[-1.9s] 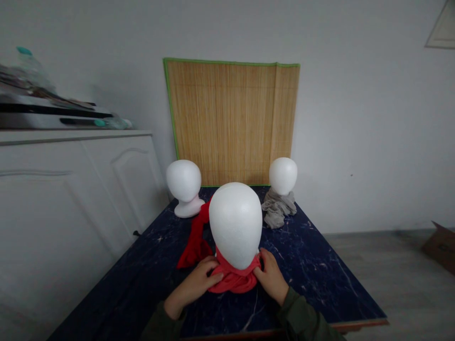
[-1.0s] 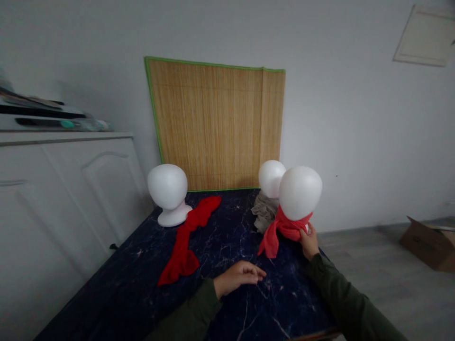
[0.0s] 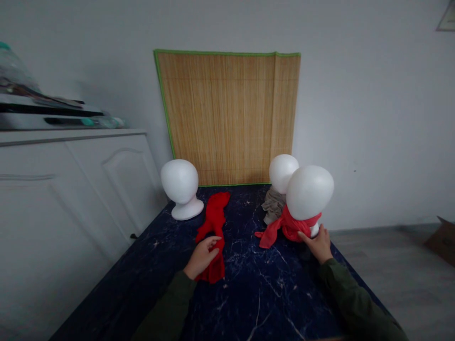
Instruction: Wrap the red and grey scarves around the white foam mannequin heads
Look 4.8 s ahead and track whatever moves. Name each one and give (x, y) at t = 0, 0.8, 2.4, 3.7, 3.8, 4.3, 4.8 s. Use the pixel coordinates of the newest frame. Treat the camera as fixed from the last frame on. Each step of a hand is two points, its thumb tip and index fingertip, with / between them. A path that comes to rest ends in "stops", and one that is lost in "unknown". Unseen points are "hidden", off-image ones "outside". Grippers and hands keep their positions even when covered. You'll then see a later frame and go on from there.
long red scarf: (213, 234) (230, 256) (216, 256) (235, 150) (232, 124) (244, 143) (230, 246)
left hand: (217, 250)/(221, 240) (223, 254)/(223, 242) (144, 251)/(137, 243) (206, 153)/(228, 152) (211, 131)/(236, 127) (226, 77)/(245, 67) (238, 163)/(236, 150)

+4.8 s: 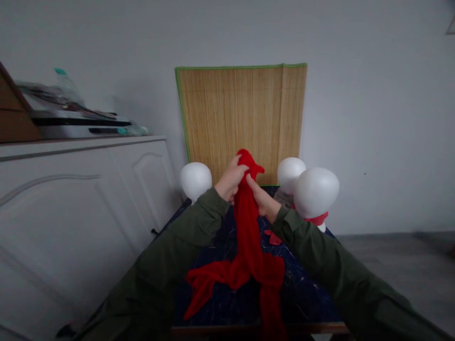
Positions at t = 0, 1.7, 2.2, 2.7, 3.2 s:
long red scarf: (248, 227) hidden hidden (284, 285) (271, 304)
white foam mannequin head: (196, 181) (213, 206) (224, 224) stops
left hand: (251, 164)/(249, 153) (224, 234)/(209, 221) (235, 255)/(216, 237) (226, 296)/(219, 278) (228, 277)/(236, 273)

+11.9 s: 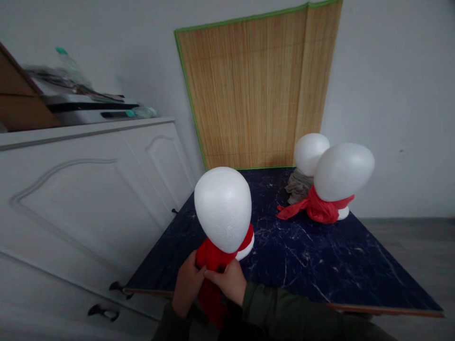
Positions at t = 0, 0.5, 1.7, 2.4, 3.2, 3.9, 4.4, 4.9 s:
long red scarf: (215, 260) (217, 264) (220, 264) (273, 266) (345, 265) (330, 240) stops
white foam mannequin head: (223, 210) (223, 210) (217, 212) (273, 203) (382, 218) (387, 221) stops
right hand: (208, 272)/(207, 262) (232, 265)/(225, 266) (250, 249)/(248, 242) (291, 253)/(296, 237) (360, 282)/(377, 274) (256, 241)/(256, 247) (256, 244)/(259, 251) (258, 247)/(259, 251)

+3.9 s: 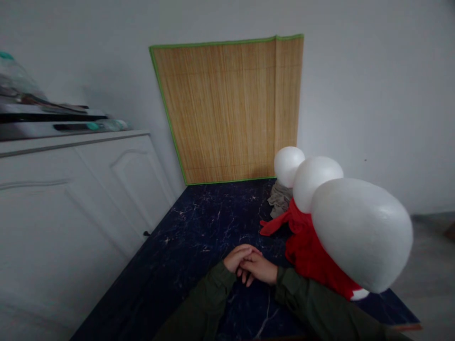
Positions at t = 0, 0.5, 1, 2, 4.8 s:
long red scarf: (313, 258) (313, 258) (313, 258) (313, 258) (242, 252)
white foam mannequin head: (360, 234) (360, 234) (360, 234) (360, 234) (249, 201)
left hand: (254, 250)/(259, 254) (257, 254)/(260, 256) (257, 255)/(260, 257) (256, 256)/(260, 258) (237, 249)/(233, 226)
right hand: (237, 266)/(237, 274) (237, 270)/(240, 278) (239, 273)/(240, 279) (241, 273)/(240, 279) (261, 231)/(258, 222)

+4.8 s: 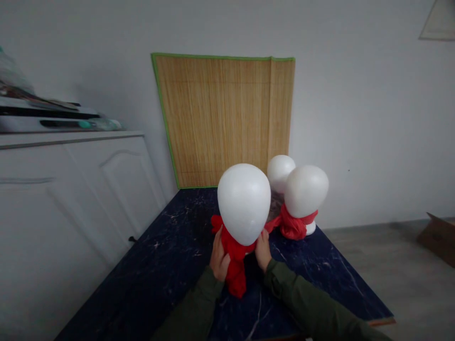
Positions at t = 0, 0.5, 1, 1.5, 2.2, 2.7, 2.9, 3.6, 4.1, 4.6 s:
long red scarf: (235, 256) (224, 244) (224, 253) (228, 262) (218, 252) (217, 269) (220, 268) (220, 263) (220, 249) (220, 237)
white foam mannequin head: (244, 206) (244, 203) (238, 207) (229, 212) (127, 209) (153, 197) (165, 194) (167, 190) stops
left hand: (231, 252)/(227, 229) (208, 240)/(211, 226) (197, 215)/(194, 212) (236, 244)/(233, 227) (167, 216)/(162, 212) (173, 216)/(154, 217) (178, 214)/(164, 212) (170, 210)/(165, 204) (173, 215)/(154, 213) (234, 255)/(239, 239)
right hand: (254, 235)/(252, 226) (252, 229)/(247, 226) (252, 229)/(248, 228) (251, 230)/(247, 225) (247, 238)/(243, 232) (233, 259)/(236, 274) (234, 239)/(234, 237) (213, 219)/(211, 220) (233, 226)/(230, 222) (327, 223)/(334, 221)

